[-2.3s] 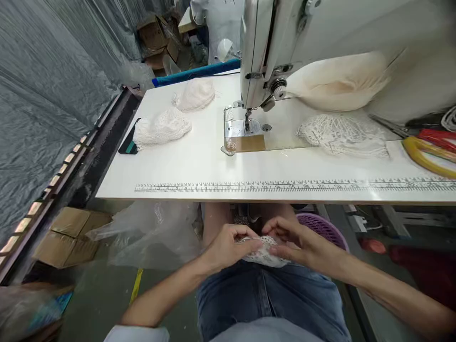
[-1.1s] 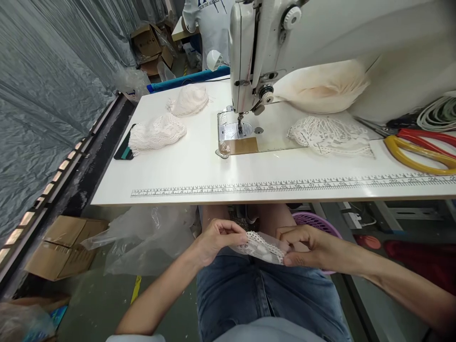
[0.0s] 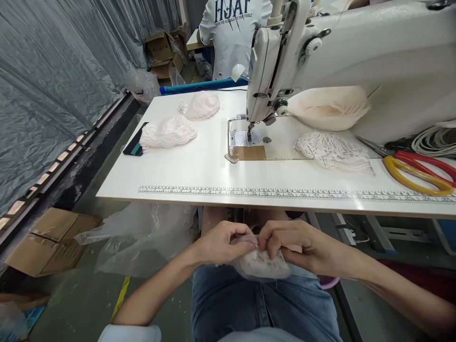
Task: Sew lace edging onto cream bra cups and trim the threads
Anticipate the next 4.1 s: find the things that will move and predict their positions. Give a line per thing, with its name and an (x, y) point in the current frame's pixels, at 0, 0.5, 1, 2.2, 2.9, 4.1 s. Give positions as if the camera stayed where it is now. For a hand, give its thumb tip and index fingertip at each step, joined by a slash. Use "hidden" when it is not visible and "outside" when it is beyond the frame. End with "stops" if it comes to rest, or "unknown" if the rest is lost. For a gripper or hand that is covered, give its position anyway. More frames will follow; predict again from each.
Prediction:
white lace and mesh bra cup: (261, 262) (261, 250) (262, 249) (259, 247) (250, 233) (232, 170)
left hand: (256, 245)/(260, 251) (266, 262)/(259, 230) (262, 252)/(260, 252) (257, 244)/(252, 244) (248, 219)/(247, 222) (254, 149)/(252, 152)
right hand: (275, 247)/(272, 264) (266, 238)/(264, 246) (266, 249)/(274, 257) (261, 248)/(271, 255) (259, 247)/(267, 252) (279, 148)/(268, 154)

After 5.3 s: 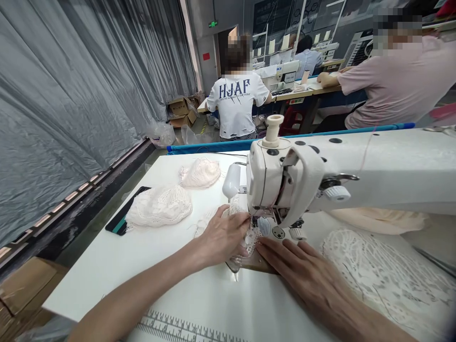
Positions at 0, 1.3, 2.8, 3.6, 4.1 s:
white lace and mesh bra cup: (239, 233) (230, 220) outside hidden outside
left hand: (250, 252)/(256, 228) (249, 246)/(255, 247) unknown

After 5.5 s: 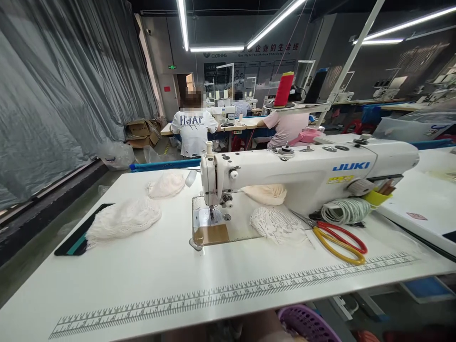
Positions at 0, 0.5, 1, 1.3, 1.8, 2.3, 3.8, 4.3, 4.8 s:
white openwork lace panel: (278, 224) (278, 224) (271, 255) outside hidden hidden hidden hidden hidden

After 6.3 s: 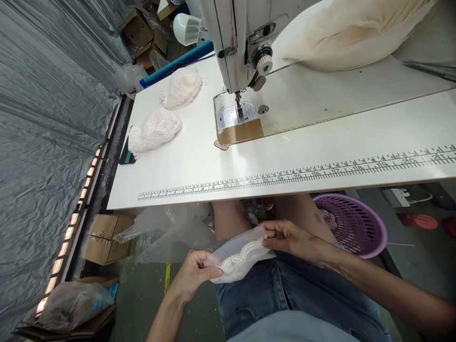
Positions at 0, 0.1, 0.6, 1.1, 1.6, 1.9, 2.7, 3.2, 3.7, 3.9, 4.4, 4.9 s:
white lace and mesh bra cup: (240, 256) (240, 257) (242, 260) (240, 270) (244, 267) (247, 264) (253, 263) stops
left hand: (224, 271)/(221, 269) (225, 271)/(222, 268) (226, 277)/(224, 273) (234, 279)/(237, 271) (239, 276)/(240, 272) (242, 276)/(242, 271) (253, 275)/(251, 269) (253, 271)/(251, 268) (250, 267)/(248, 258) (251, 261)/(248, 259) (253, 263)/(251, 263) (250, 257)/(250, 261)
right hand: (260, 243)/(253, 242) (258, 244)/(253, 243) (261, 244)/(250, 244) (251, 277)/(256, 277) (252, 277)/(261, 275) (259, 276)/(266, 268) (264, 269)/(268, 274) (259, 269)/(270, 270) (258, 260)/(268, 265) (260, 262)/(270, 267) (256, 266)/(268, 268) (254, 263)/(268, 267)

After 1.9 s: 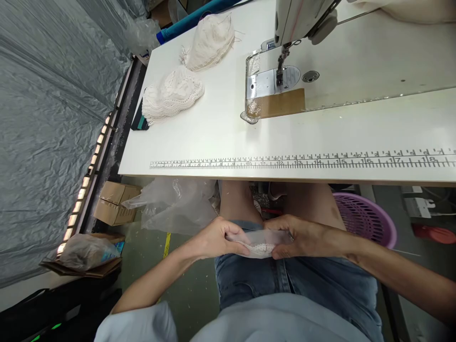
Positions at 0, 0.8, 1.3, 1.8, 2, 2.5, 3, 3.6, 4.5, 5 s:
white lace and mesh bra cup: (259, 244) (265, 244) (265, 243) (266, 240) (268, 240) (268, 243) (267, 241) (258, 233) (265, 238) (259, 237)
left hand: (252, 255)/(251, 250) (265, 255)/(260, 249) (266, 252)/(260, 248) (262, 248)/(259, 240) (264, 242)/(259, 240) (265, 244)/(262, 244) (263, 239)/(261, 243) (272, 264)/(276, 257) (250, 235)/(258, 236) (255, 225)/(254, 239)
right hand: (272, 257)/(279, 252) (279, 251)/(281, 257) (273, 251)/(282, 254) (273, 243)/(280, 249) (276, 245)/(283, 251) (270, 248)/(280, 252) (268, 244)/(280, 251) (274, 238)/(266, 247) (272, 230)/(275, 232) (273, 232)/(270, 229)

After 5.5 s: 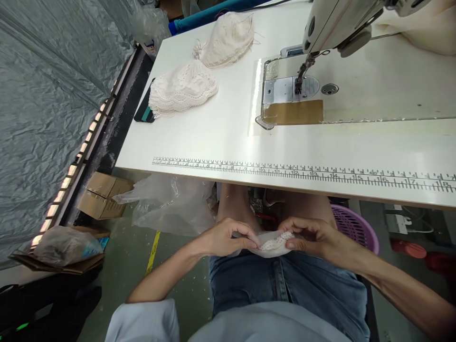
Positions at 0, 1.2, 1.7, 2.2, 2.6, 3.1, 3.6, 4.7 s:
white lace and mesh bra cup: (272, 245) (264, 254) (258, 259) (258, 260) (257, 260) (262, 258) (262, 261) (264, 257)
left hand: (259, 247)/(261, 250) (251, 253)/(258, 254) (247, 259)/(255, 260) (245, 264)/(249, 263) (245, 260)/(248, 263) (255, 263)/(259, 260) (260, 269)/(263, 259) (259, 263)/(258, 259)
right hand: (283, 243)/(277, 239) (284, 240)/(285, 244) (273, 260)/(270, 257) (273, 258)/(271, 259) (274, 254)/(273, 257) (273, 253)/(270, 254) (274, 259)/(271, 260) (272, 262)/(274, 261)

